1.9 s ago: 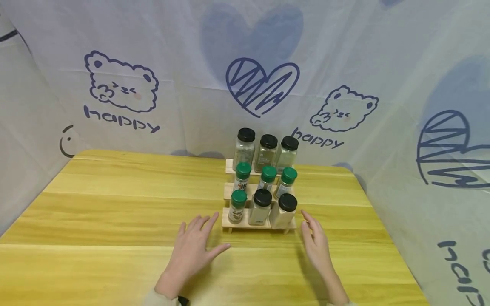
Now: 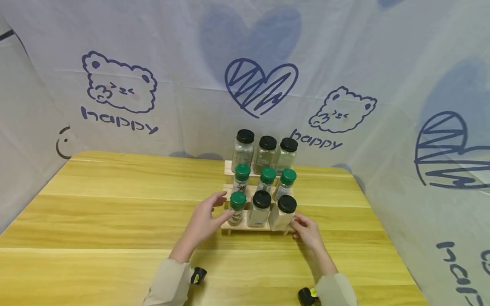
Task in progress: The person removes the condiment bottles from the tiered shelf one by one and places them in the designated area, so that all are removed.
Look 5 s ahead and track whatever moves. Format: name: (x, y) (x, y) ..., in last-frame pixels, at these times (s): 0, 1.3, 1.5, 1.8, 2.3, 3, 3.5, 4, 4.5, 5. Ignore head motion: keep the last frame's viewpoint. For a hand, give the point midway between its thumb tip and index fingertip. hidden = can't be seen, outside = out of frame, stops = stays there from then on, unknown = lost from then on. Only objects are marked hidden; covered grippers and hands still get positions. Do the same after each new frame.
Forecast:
small green-capped spice bottle: (237, 208) (236, 208) (232, 206) (225, 202) (216, 196) (212, 193) (213, 191) (215, 188) stops
left hand: (230, 199) (239, 195) (235, 194) (229, 190) (219, 186) (215, 183) (215, 180) stops

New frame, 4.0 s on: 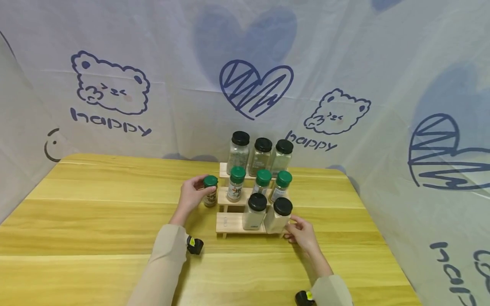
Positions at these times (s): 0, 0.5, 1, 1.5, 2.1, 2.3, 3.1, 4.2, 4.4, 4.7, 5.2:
left hand: (213, 179) (213, 178) (212, 179) (209, 180) (205, 184) (206, 185) (221, 192) (245, 200) (247, 200) (251, 201) (255, 200)

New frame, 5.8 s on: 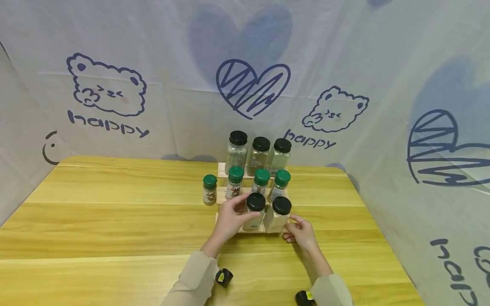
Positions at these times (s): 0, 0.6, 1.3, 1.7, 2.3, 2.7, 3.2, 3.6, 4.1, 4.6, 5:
black-capped jar of gray powder: (254, 212) (249, 213) (241, 214) (235, 214) (223, 212) (214, 209) (206, 207) (200, 204) (196, 200) (194, 197) (193, 193)
left hand: (254, 201) (249, 202) (241, 203) (235, 203) (223, 201) (214, 199) (206, 197) (199, 194) (197, 190) (194, 187) (193, 183)

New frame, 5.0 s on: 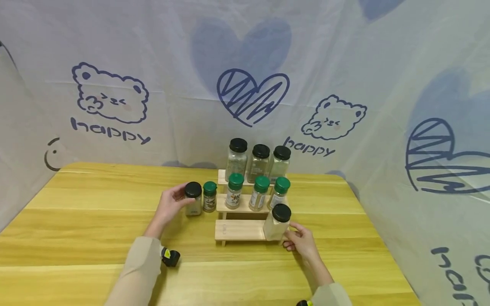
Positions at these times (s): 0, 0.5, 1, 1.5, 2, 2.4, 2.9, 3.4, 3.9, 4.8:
left hand: (193, 189) (195, 186) (195, 185) (192, 186) (189, 190) (186, 194) (189, 197) (198, 199) (209, 203) (230, 208)

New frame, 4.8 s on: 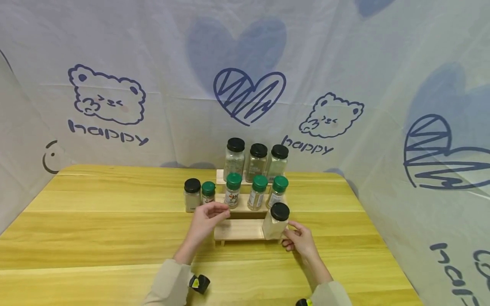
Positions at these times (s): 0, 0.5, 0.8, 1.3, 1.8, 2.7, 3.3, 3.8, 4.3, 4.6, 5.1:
black-capped jar of cream powder: (276, 221) (276, 221) (276, 221) (276, 221) (276, 221) (277, 221) (276, 221) (277, 222) (272, 222) (266, 221) (258, 221)
left hand: (228, 208) (240, 209) (247, 209) (258, 209) (268, 207) (274, 211) (274, 210) (275, 211) (270, 212) (265, 211) (256, 211)

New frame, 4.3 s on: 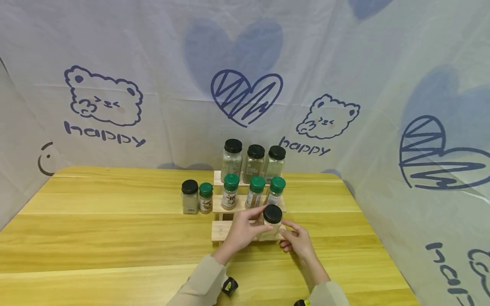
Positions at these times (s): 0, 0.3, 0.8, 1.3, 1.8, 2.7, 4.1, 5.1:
black-capped jar of cream powder: (269, 223) (264, 222) (256, 222) (246, 221) (236, 221) (219, 221) (187, 215) (172, 207)
left hand: (268, 212) (263, 212) (254, 212) (244, 212) (234, 211) (216, 211) (185, 207) (171, 199)

